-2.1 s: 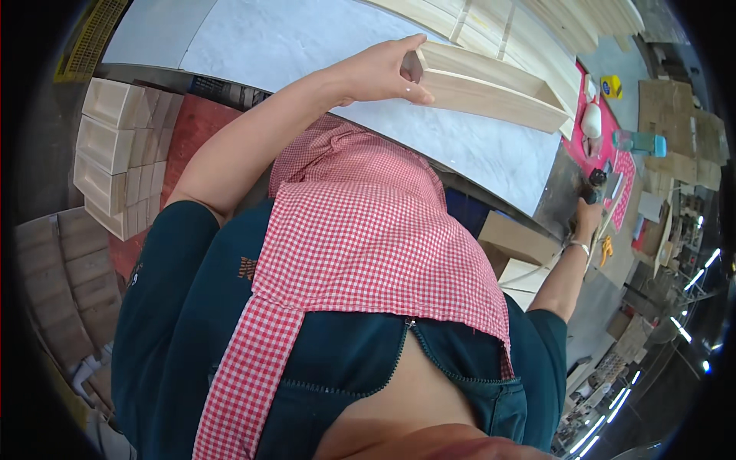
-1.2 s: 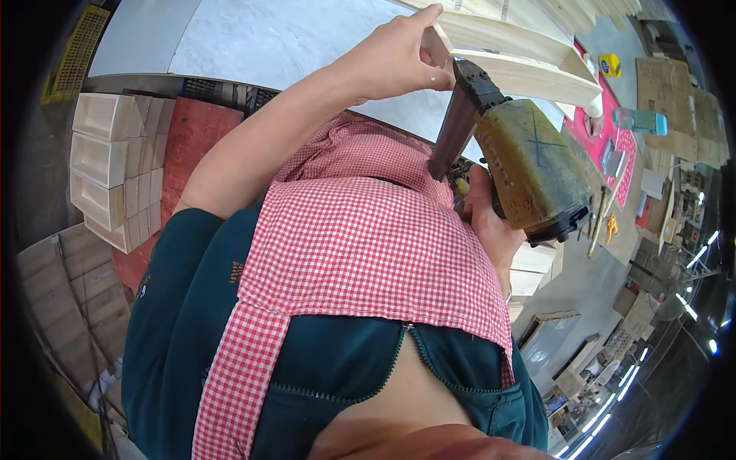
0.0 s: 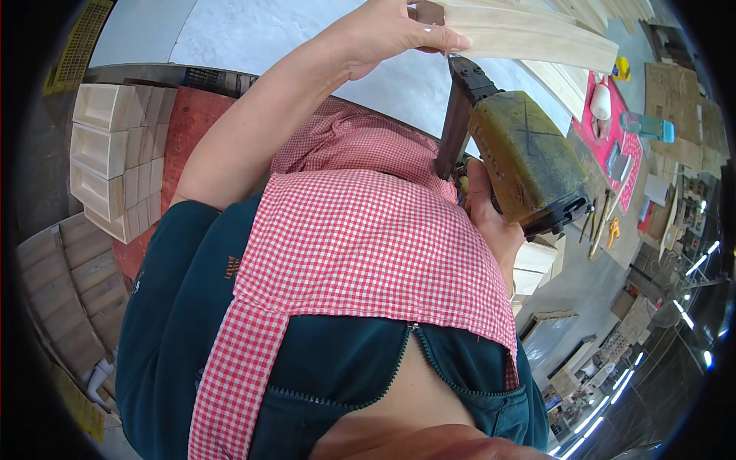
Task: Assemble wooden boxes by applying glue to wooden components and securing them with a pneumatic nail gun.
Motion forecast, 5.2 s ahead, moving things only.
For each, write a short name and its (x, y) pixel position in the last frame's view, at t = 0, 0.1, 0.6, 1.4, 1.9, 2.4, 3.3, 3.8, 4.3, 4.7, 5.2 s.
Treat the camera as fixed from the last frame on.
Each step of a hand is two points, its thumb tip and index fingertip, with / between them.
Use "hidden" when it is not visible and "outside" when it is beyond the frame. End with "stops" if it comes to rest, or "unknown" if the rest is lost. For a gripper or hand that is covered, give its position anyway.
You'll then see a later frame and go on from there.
rectangular wooden box frame: (520, 31) (519, 32) (516, 31) (447, 50) (455, 54) (459, 59) (449, 57) stops
pneumatic nail gun: (512, 152) (511, 150) (511, 147) (586, 184) (575, 180) (577, 197) stops
white glue bottle with red nozzle: (601, 100) (601, 100) (601, 100) (601, 100) (601, 100) (601, 100) (598, 99) (628, 123) (459, 80) (446, 72) (446, 55)
left hand: (469, 51)/(442, 14) (470, 53)/(442, 16) (469, 53)/(443, 18) (363, 56)/(360, 10) (322, 120)/(338, 93) (346, 45)/(345, 37) (279, 13)/(280, 34) (330, 31)/(300, 53) (304, 44)/(291, 45) (302, 39)/(290, 26) (300, 38)/(288, 40)
right hand: (454, 185)/(473, 147) (452, 192)/(469, 154) (448, 178)/(491, 141) (577, 198)/(593, 197) (570, 188)/(586, 194) (538, 109)/(539, 96) (587, 97)/(599, 112) (632, 129)/(629, 130) (464, 89)/(491, 66) (441, 84)/(476, 57) (433, 69)/(477, 37)

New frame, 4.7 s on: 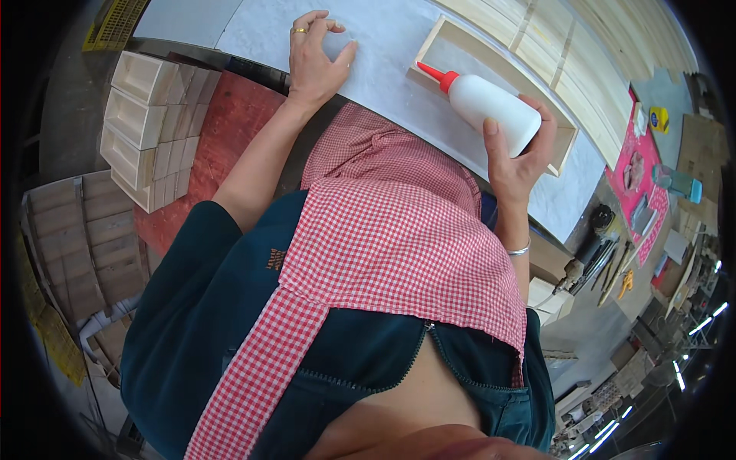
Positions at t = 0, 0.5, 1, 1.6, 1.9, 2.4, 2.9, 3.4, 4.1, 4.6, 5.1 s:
white glue bottle with red nozzle: (491, 110) (493, 95) (509, 70) (560, 131) (579, 163) (593, 189) (580, 219) (540, 194) (492, 149) (532, 193) (559, 226)
left hand: (353, 48)/(343, 33) (351, 46)/(339, 47) (352, 46)/(337, 53) (348, 47)/(336, 51) (344, 45)/(333, 47) (344, 43)/(331, 46) (344, 41)/(332, 44) (351, 41)/(337, 49) (349, 39)/(341, 43) (347, 41)/(339, 42) (344, 38)/(336, 40)
right hand: (485, 120)/(523, 98) (480, 104)/(527, 79) (495, 76)/(541, 60) (548, 134)/(588, 130) (569, 163)/(604, 166) (585, 188)/(615, 197) (572, 220)/(602, 226) (532, 205)/(572, 199) (474, 155)/(526, 141) (517, 198)/(563, 196) (551, 229)/(582, 236)

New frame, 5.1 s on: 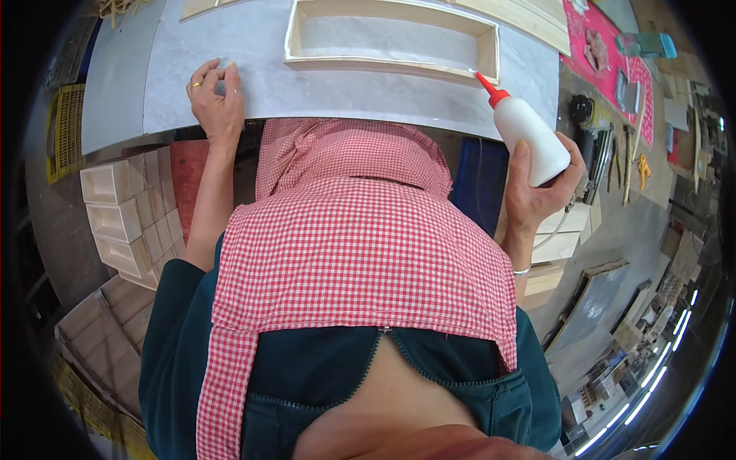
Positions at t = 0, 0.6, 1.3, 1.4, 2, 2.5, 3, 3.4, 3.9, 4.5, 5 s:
rectangular wooden box frame: (393, 37) (393, 37) (393, 37) (393, 42) (398, 42) (405, 56) (398, 51) (380, 47) (374, 47) (368, 37) (368, 37)
white glue bottle with red nozzle: (528, 137) (510, 138) (593, 68) (595, 54) (584, 33) stops
flat wooden panel: hidden hidden hidden hidden hidden hidden hidden hidden hidden (546, 244) (557, 215)
left hand: (235, 69)/(231, 74) (233, 70)/(229, 76) (301, 88)/(282, 20) (305, 88)/(288, 12) (309, 74)/outside (322, 73)/outside (319, 79)/(291, 3) (298, 88)/(267, 21) (293, 94)/(262, 28) (207, 60)/(213, 74) (188, 62)/(194, 90)
right hand: (517, 143)/(557, 136) (501, 146)/(543, 134) (586, 71)/(605, 85) (589, 53)/(608, 67) (556, 54)/(545, 36) (495, 122)/(479, 100) (485, 109)/(469, 82) (555, 80)/(555, 66) (587, 54)/(591, 50) (576, 237)/(566, 243) (553, 199)/(550, 217)

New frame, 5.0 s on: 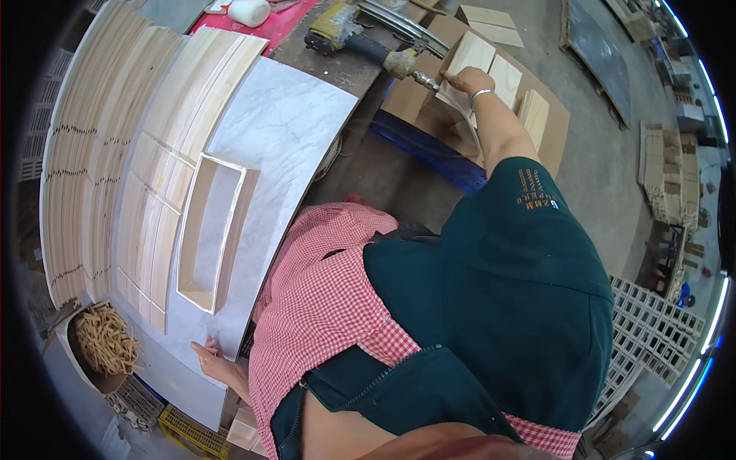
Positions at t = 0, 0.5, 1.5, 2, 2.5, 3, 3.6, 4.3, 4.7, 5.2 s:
rectangular wooden box frame: (215, 232) (215, 232) (239, 230) (241, 240) (244, 241) (241, 240) (244, 237) (242, 241) stops
flat wooden panel: (466, 75) (484, 60) (201, 249) (205, 251) (207, 246) (208, 240) (211, 230) stops
left hand: (194, 344)/(213, 349) (200, 342)/(203, 333) (224, 300)/(213, 301) (223, 303)/(214, 305) (222, 305)/(215, 306) (223, 306)/(215, 307) (222, 311)/(215, 312) (225, 315)/(219, 317) stops
right hand: (446, 74)/(467, 82) (468, 39)/(489, 53) (227, 188)/(171, 204) (236, 204)/(177, 207) (248, 196)/(195, 190) (233, 194)/(205, 178) (261, 156)/(257, 153) (259, 159)/(259, 159) stops

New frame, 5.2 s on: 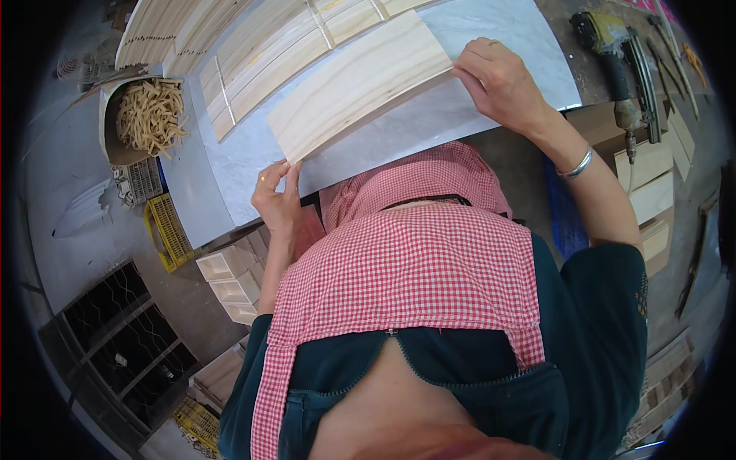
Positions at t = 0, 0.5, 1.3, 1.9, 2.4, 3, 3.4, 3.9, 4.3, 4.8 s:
rectangular wooden box frame: (370, 115) (409, 91) (373, 110) (376, 112) hidden hidden hidden (331, 128) stops
pneumatic nail gun: (615, 63) (610, 45) (551, 62) (515, 77) (503, 67) (468, 90) (463, 92) (376, 135) (349, 144) (346, 146)
flat wooden panel: (359, 83) (374, 74) (349, 94) (353, 96) (365, 85) (377, 83) (375, 83) (360, 83) (351, 79) (355, 79)
left hand: (296, 168)/(289, 165) (388, 101)/(358, 87) (431, 83)/(401, 54) (433, 83)/(405, 51) (392, 113)/(357, 77) (362, 137)/(339, 111) (361, 135)/(338, 106) (347, 149)/(331, 115) (350, 148)/(332, 112) (351, 137)/(322, 115)
right hand: (459, 71)/(461, 69) (599, 54)/(621, 45) (556, 89)/(566, 78) (521, 102)/(532, 99) (516, 96)/(525, 80) (487, 120)/(494, 97) (481, 124)/(491, 106) (404, 169)/(412, 130) (379, 175)/(386, 137) (372, 173)/(380, 139)

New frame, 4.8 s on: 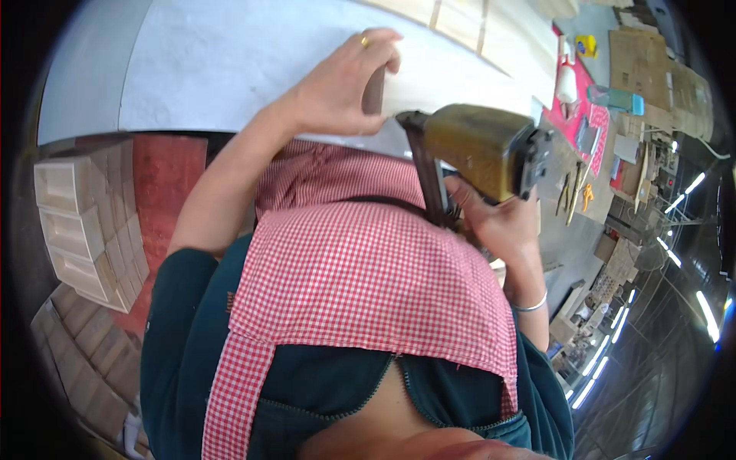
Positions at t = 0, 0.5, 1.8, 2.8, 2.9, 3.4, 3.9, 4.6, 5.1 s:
rectangular wooden box frame: (374, 90) (241, 165) (344, 77) (346, 88) (343, 88) (356, 97) (353, 98) hidden hidden
pneumatic nail gun: (474, 154) (493, 162) (498, 153) (485, 165) (485, 163) (510, 141) (509, 139) (542, 163) (540, 145)
flat wooden panel: (454, 83) (335, 74) (375, 62) (379, 69) (375, 67) (386, 77) (383, 83) (370, 80) (374, 89)
left hand: (378, 110)/(385, 72) (267, 175)/(245, 137) (249, 10)/(234, 10) (232, 10)/(215, 4) (214, 25)/(200, 19) (235, 24)/(217, 22) (235, 39)/(215, 38) (436, 125)/(416, 60) (443, 115)/(413, 57)
right hand: (454, 181)/(470, 157) (474, 182)/(487, 160) (479, 178)/(490, 165) (463, 192)/(481, 162) (468, 190)/(483, 163) (493, 167)/(509, 135) (495, 164)/(506, 141) (523, 178)/(534, 168) (525, 155)/(532, 152)

